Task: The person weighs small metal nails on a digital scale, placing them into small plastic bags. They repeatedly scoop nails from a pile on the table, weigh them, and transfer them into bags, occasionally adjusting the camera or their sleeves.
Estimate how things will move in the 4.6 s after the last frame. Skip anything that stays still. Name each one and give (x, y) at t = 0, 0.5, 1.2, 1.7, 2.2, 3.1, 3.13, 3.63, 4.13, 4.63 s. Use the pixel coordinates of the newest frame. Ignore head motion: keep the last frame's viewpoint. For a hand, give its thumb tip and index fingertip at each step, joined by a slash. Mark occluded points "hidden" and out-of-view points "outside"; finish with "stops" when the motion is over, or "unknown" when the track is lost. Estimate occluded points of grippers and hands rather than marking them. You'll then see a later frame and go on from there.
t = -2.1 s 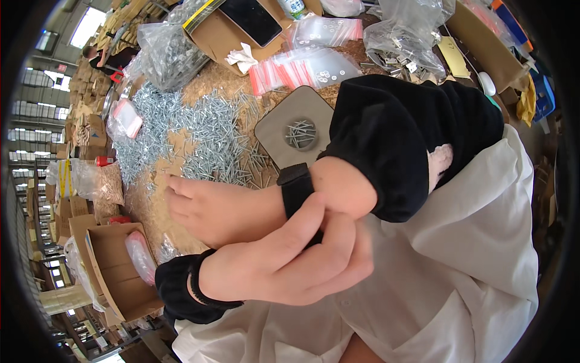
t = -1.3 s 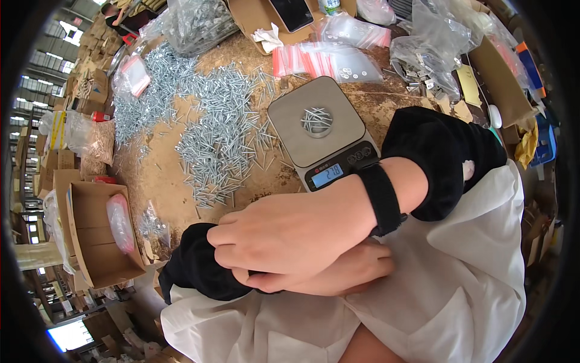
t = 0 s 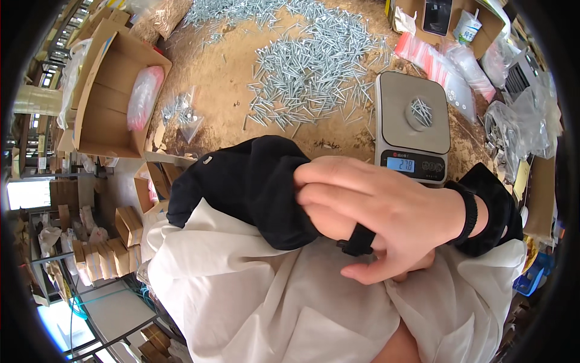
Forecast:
pinch of silver nails: hidden hidden hidden hidden hidden hidden hidden (279, 51) (278, 59) (373, 80)
small metal brackets: hidden hidden hidden hidden hidden hidden hidden (498, 156) (491, 160) (485, 146)
left hand: (389, 282)/(393, 275) (389, 280)/(394, 272) (389, 276)/(395, 269) (390, 275)/(395, 268) (388, 272)/(395, 264) (300, 68)/(288, 57) (299, 68)/(289, 57) (286, 65)/(288, 56) (286, 58)/(290, 51) (363, 73)/(370, 65)
right hand: (344, 261)/(312, 205) (348, 260)/(331, 224) (359, 256)/(354, 226) (343, 255)/(330, 229) (342, 248)/(340, 232) (500, 114)/(502, 107) (502, 116)/(504, 110) (494, 161)/(499, 151) (484, 165)/(491, 149) (484, 156)/(488, 146)

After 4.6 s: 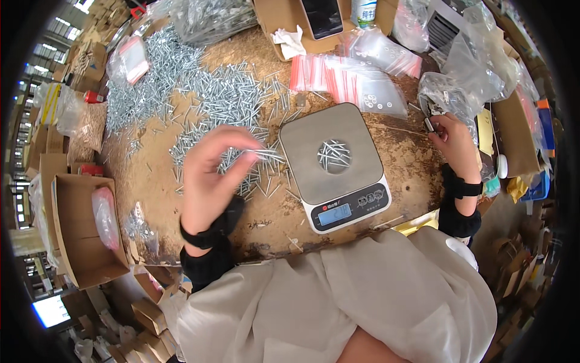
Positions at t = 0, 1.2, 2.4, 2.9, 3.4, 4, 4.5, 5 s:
small clear zip bag: hidden (375, 93) (386, 109) (335, 204) (299, 180) (325, 194) (319, 191) (285, 181)
small metal brackets: (430, 125) (436, 131) (415, 130) hidden hidden hidden hidden hidden
left hand: (253, 153)/(254, 144) (226, 141)/(220, 137) (296, 147)/(297, 139) (339, 219)/(337, 202) (274, 187)/(278, 190) (302, 198)/(296, 195) (297, 194)/(294, 190) (267, 185)/(268, 185)
right hand: (433, 136)/(434, 122) (430, 134)/(430, 123) (410, 135)/(408, 124) (372, 216)/(374, 211) (430, 184)/(454, 155) (419, 151)/(423, 132) (443, 178)/(445, 175) (444, 183)/(448, 191)

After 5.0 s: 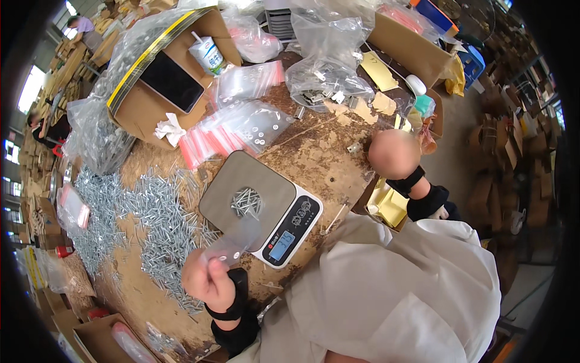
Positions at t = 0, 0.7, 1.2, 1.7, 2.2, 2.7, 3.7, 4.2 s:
small clear zip bag: (231, 243) (189, 251) (189, 255) (176, 251) (154, 237) (189, 253) (235, 257) (266, 260)
small metal plate with holes: (355, 147) (355, 147) (355, 147) (355, 145) (319, 118) (319, 118) hidden hidden
left hand: (211, 258)/(216, 256) (173, 286)/(177, 275) (168, 288)/(189, 281) (162, 280)/(173, 263) (157, 265)/(160, 251) (162, 286)/(156, 266) (218, 272)/(216, 272) (271, 270)/(263, 264)
right hand: (370, 145)/(379, 148) (271, 141)/(300, 147) (304, 120)/(303, 124) (361, 147)/(356, 134) (378, 89)/(375, 66) (383, 142)/(382, 133) (332, 147)/(315, 125) (255, 267)/(239, 272)

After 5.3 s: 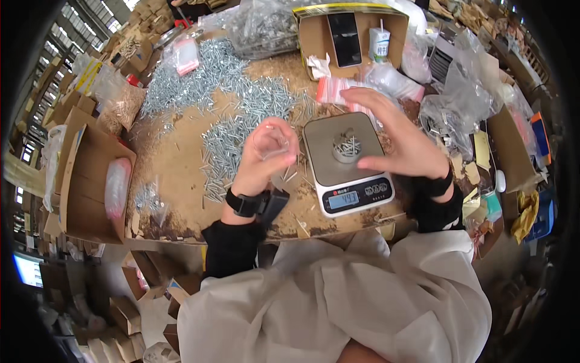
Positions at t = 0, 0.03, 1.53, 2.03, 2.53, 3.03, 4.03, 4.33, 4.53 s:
small clear plastic cup: (346, 149) (346, 149) (366, 134) (368, 153) (370, 148) (380, 140) (364, 141) stops
small clear zip bag: (275, 145) (275, 146) (339, 152) (346, 165) (348, 163) (349, 160) (327, 150) (331, 153) (333, 162)
small metal brackets: (349, 134) (349, 134) (362, 122) hidden hidden hidden hidden hidden hidden
left hand: (300, 160)/(293, 140) (302, 157)/(293, 137) (357, 166)/(347, 142) (366, 184)/(370, 145) (368, 184)/(370, 148) (370, 180)/(364, 150) (356, 160)/(338, 144) (361, 165)/(343, 139) (366, 176)/(343, 107)
right hand: (359, 167)/(345, 106) (365, 166)/(349, 103) (357, 155)/(361, 112) (354, 163)/(357, 133) (365, 134)/(354, 126) (382, 121)/(356, 121) (360, 157)/(359, 127) (364, 154)/(351, 136) (351, 168)/(346, 155)

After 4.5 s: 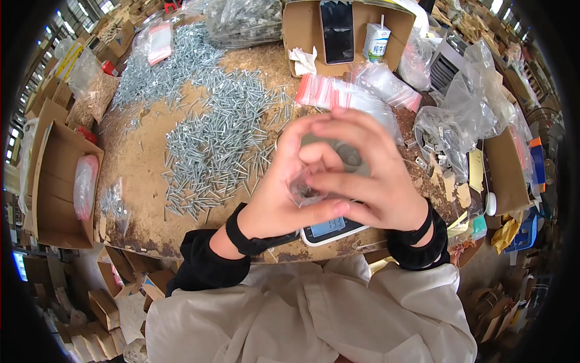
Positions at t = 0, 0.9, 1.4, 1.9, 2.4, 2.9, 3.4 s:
small clear zip bag: (306, 187) (329, 185) (322, 190) (314, 195) (305, 201) (305, 210) (335, 210)
left hand: (346, 207)/(326, 115) (307, 177)/(302, 172) (298, 184)/(283, 179) (286, 198)/(268, 190) (272, 194)/(259, 189) (271, 203)/(270, 195) (327, 203)/(327, 196)
right hand: (329, 193)/(324, 180) (328, 186)/(340, 172) (319, 195)/(340, 187) (307, 210)/(319, 197) (325, 206)/(339, 198) (332, 204)/(339, 202) (338, 199)/(347, 201)

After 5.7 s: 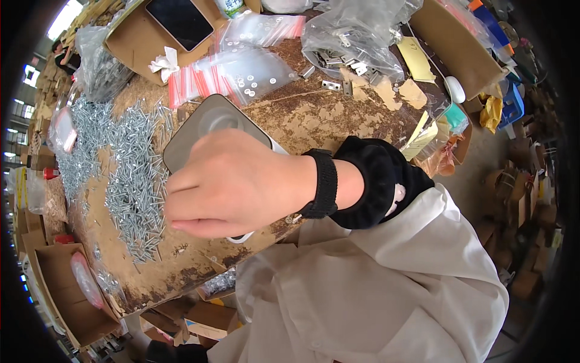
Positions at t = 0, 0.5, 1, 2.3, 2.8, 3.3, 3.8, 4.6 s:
small clear plastic cup: (220, 123) (220, 123) (220, 123) (220, 123) (226, 128) (235, 134) (232, 138) (223, 152)
pinch of silver nails: hidden hidden hidden hidden hidden hidden (122, 171) (205, 139)
right hand: (184, 223)/(201, 210) (189, 220)/(205, 206) (193, 218)/(201, 207) (207, 151)/(210, 150) (243, 133)/(213, 99) (249, 153)/(208, 123) (244, 161)/(202, 124) (234, 173)/(178, 105)

